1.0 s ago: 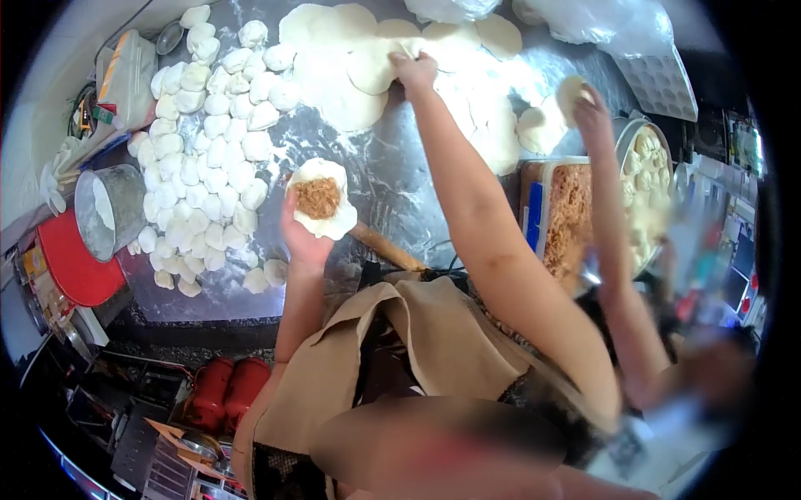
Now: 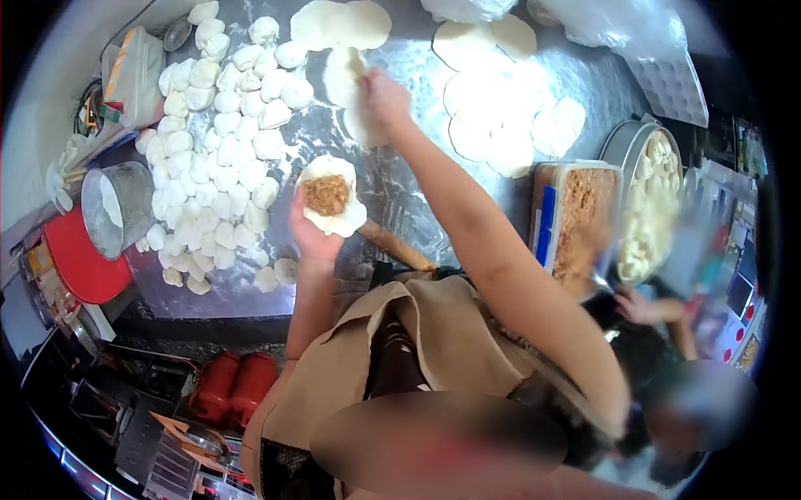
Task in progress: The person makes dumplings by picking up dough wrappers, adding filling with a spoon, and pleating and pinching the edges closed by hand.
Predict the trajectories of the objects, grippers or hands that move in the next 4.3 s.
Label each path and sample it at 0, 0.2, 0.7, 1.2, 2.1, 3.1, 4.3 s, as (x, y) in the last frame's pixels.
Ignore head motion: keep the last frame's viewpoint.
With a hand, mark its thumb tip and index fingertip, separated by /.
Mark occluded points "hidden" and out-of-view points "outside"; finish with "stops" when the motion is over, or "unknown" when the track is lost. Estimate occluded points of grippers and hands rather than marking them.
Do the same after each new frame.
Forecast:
dough wrapper with meat filling: (330, 196) (345, 199) (338, 194) (352, 186) (531, 279) (536, 301) (521, 310)
bunch of flat round dough wrappers: (354, 97) (450, 125) hidden hidden hidden hidden hidden
bunch of flat round dough wrappers: (340, 25) (340, 25) (334, 28) (359, 56) hidden hidden hidden
left hand: (297, 189)/(318, 168) (308, 187)/(334, 167) (298, 185)/(326, 163) (311, 175)/(343, 156) (537, 255)/(550, 254) (544, 303)/(552, 278) (535, 306)/(539, 288)
right hand: (364, 82)/(370, 81) (453, 104)/(464, 101) (330, 21)/outside (370, 43)/(376, 40) (545, 305)/(541, 289) (558, 307)/(558, 299) (550, 312)/(551, 305)

